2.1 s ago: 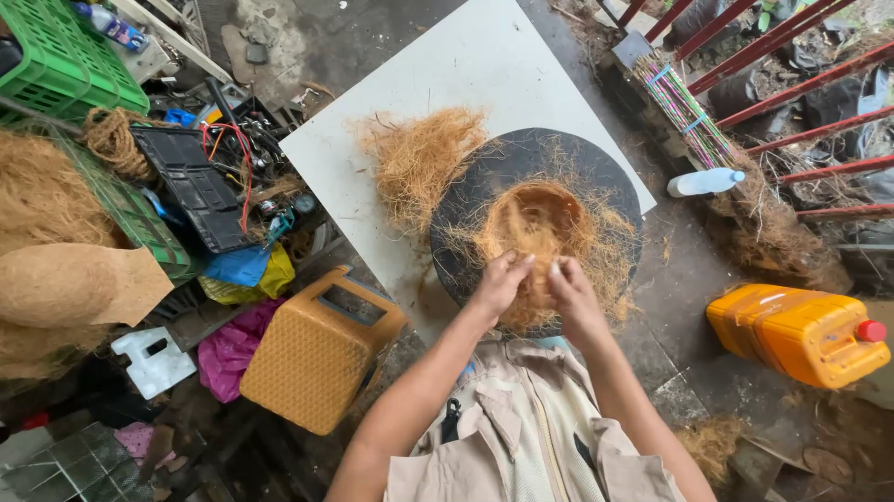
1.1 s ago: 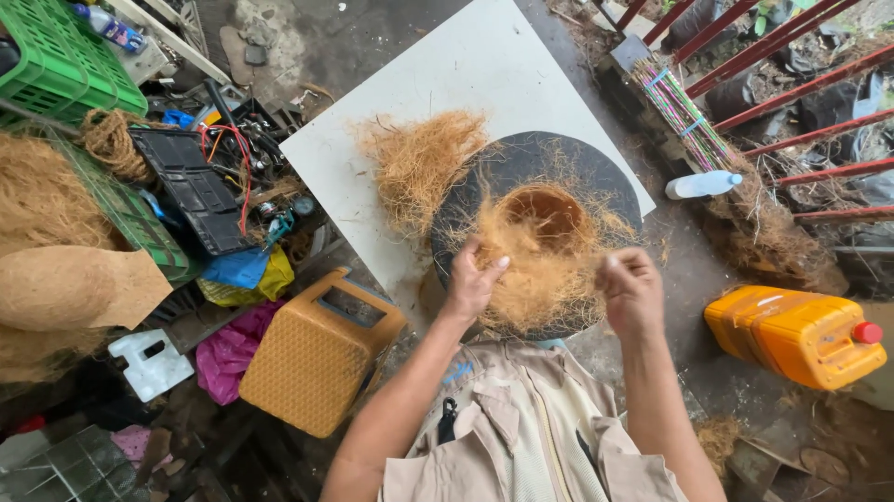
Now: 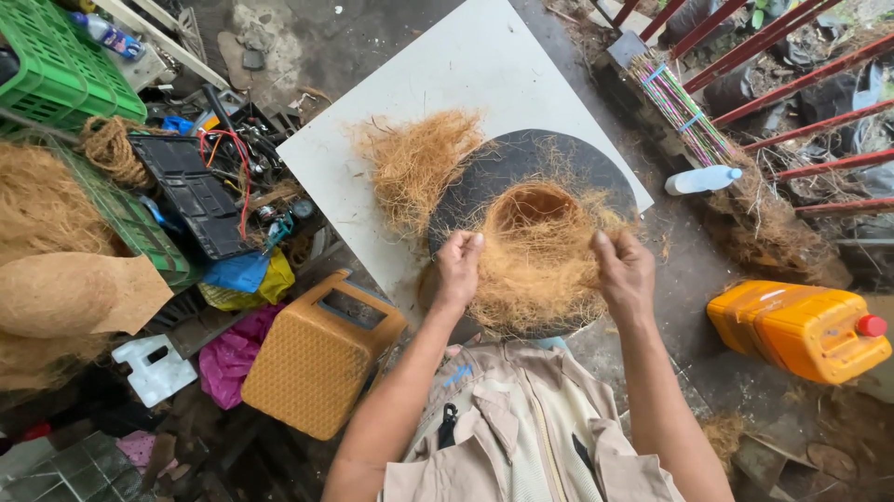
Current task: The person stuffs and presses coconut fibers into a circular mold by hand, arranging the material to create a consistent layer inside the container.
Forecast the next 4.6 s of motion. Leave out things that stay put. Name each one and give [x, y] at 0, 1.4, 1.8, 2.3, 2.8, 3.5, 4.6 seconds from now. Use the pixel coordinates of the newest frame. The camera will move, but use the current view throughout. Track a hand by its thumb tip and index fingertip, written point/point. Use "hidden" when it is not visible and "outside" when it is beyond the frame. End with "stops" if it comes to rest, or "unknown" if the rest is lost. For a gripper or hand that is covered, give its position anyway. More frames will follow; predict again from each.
wad of coconut fibers: [539, 271] [526, 254] [516, 252] [533, 250] [555, 262] [551, 242] [546, 229]
left hand: [478, 235]/[483, 238] [523, 283]/[510, 246] [513, 250]/[494, 231] [522, 261]/[496, 228] [552, 264]/[538, 257] [560, 279]/[553, 225] [496, 239]/[481, 221]
right hand: [597, 234]/[592, 248] [544, 280]/[559, 226] [522, 284]/[533, 246] [547, 262]/[553, 240] [580, 272]/[572, 241] [581, 240]/[590, 216] [619, 220]/[634, 201]

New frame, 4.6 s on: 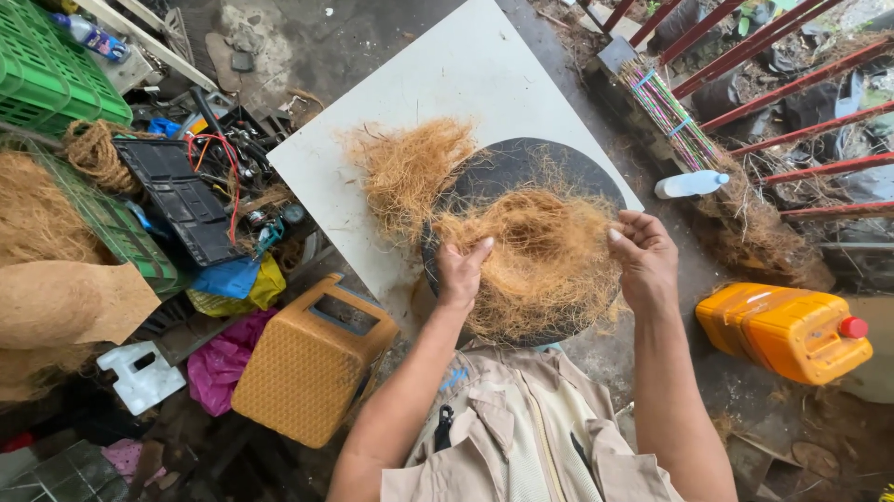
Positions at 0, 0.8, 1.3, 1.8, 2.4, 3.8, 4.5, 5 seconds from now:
wad of coconut fibers: [538, 240] [537, 214] [538, 219] [538, 221] [538, 219] [543, 209] [560, 207] [588, 202]
left hand: [488, 250]/[474, 231] [557, 242]/[534, 212] [531, 247]/[511, 216] [528, 251]/[513, 229] [508, 250]/[487, 230] [499, 204]/[498, 209] [581, 212]/[575, 209] [566, 204]/[561, 214]
right hand: [610, 232]/[624, 213] [570, 233]/[573, 206] [559, 240]/[557, 225] [546, 243]/[557, 223] [575, 224]/[584, 211] [629, 188]/[632, 180] [670, 216]/[673, 213] [815, 253]/[813, 234]

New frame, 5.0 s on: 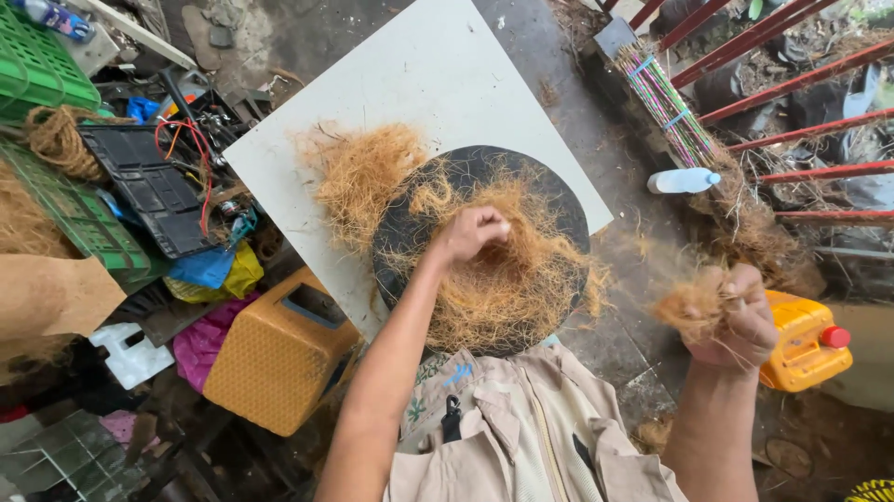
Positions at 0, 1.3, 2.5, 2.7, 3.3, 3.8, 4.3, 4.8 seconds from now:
wad of coconut fibers: [520, 234] [520, 237] [514, 227] [508, 224] [492, 210] [507, 211] [494, 207] [468, 212]
left hand: [506, 229]/[501, 238] [498, 247]/[479, 220] [483, 209]/[483, 187] [548, 280]/[550, 239] [456, 223]/[447, 198] [474, 196]/[473, 196] [422, 200]/[408, 198] [401, 227]/[394, 221]
right hand: [733, 316]/[731, 297] [574, 236]/[576, 235] [601, 227]/[602, 225] [598, 219]/[613, 206] [526, 192]/[520, 186] [533, 184]/[535, 173] [487, 217]/[477, 215] [497, 215]/[494, 200]

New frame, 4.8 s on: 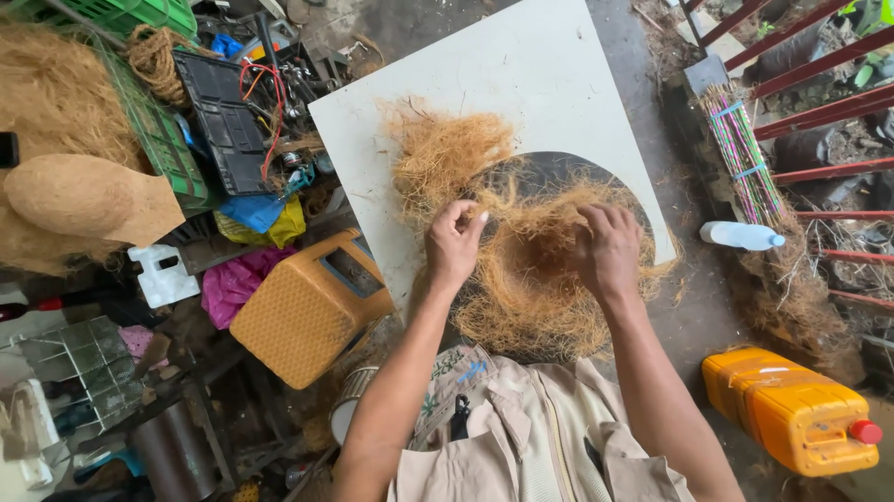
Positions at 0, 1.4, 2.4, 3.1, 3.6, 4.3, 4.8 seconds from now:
wad of coconut fibers: [552, 218] [532, 225] [529, 231] [538, 239] [556, 227] [569, 231] [596, 243]
left hand: [483, 218]/[477, 209] [505, 231]/[489, 212] [516, 246]/[500, 222] [496, 235]/[506, 250] [424, 217]/[437, 219] [501, 221]/[505, 195] [565, 252]/[575, 208]
right hand: [579, 227]/[579, 211] [550, 219]/[546, 226] [520, 241]/[523, 243] [502, 236]/[508, 200] [538, 220]/[536, 220] [643, 260]/[662, 245] [660, 295]/[687, 278]

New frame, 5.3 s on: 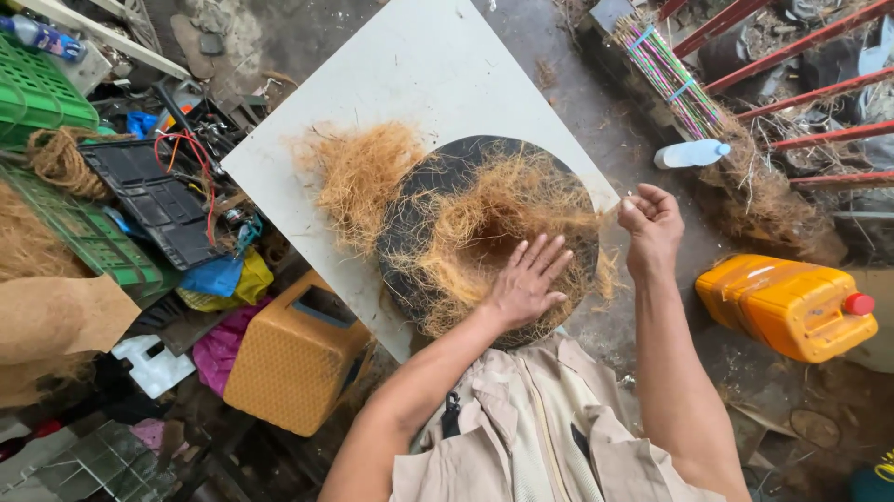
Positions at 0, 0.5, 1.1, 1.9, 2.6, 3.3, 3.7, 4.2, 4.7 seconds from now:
wad of coconut fibers: [524, 216] [516, 217] [500, 220] stops
loose pile of coconut fibers: [363, 179] [363, 179] [363, 179] [331, 206] [347, 208] [342, 187] stops
handful of coconut fibers: hidden hidden hidden hidden hidden [508, 177] [467, 296] [486, 304] [516, 328]
left hand: [569, 298]/[571, 252] [571, 295]/[572, 250] [381, 252]/[354, 226] [299, 241]/[298, 233] [320, 200]/[323, 199] [317, 160]/[256, 119] [467, 304]/[469, 283] [421, 282]/[427, 288] [482, 334]/[470, 320]
right hand: [622, 204]/[644, 186] [603, 201]/[609, 194] [574, 305]/[578, 296] [363, 249]/[352, 196] [359, 205]/[352, 210] [547, 193]/[542, 184] [501, 286]/[492, 289] [567, 288]/[557, 294] [584, 286]/[572, 300]

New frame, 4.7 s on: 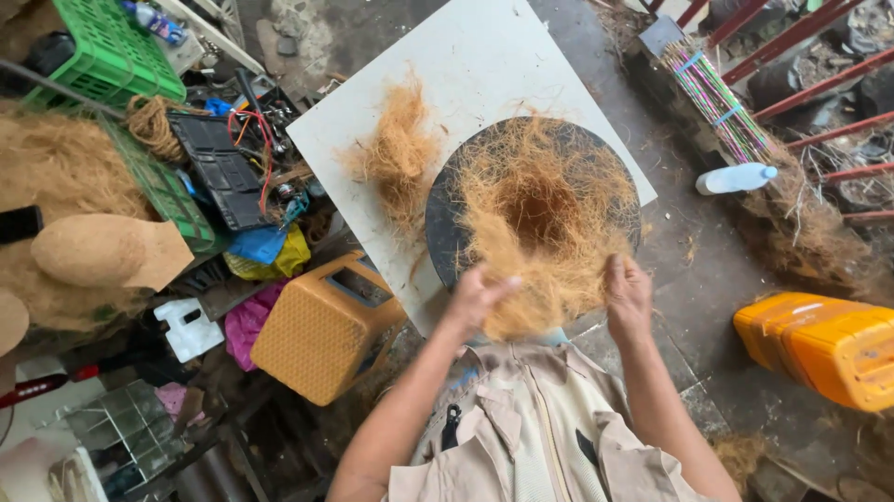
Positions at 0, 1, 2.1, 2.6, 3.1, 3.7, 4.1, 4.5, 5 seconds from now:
handful of coconut fibers: [545, 287] [537, 284] [558, 300] [547, 278] [550, 267] [555, 260] [660, 218] [556, 235] [524, 269]
left hand: [512, 279]/[501, 272] [492, 292]/[478, 279] [522, 288]/[542, 278] [503, 285]/[506, 275] [519, 274]/[518, 276] [490, 274]/[490, 263] [394, 256]/[397, 248] [394, 245]/[387, 225] [488, 263]/[486, 255]
right hand: [616, 257]/[602, 270] [599, 272]/[596, 281] [596, 267]/[604, 260] [558, 293]/[569, 273] [579, 265]/[583, 260] [582, 247]/[590, 230] [665, 217]/[666, 210] [555, 253]/[574, 225] [550, 269]/[558, 264]

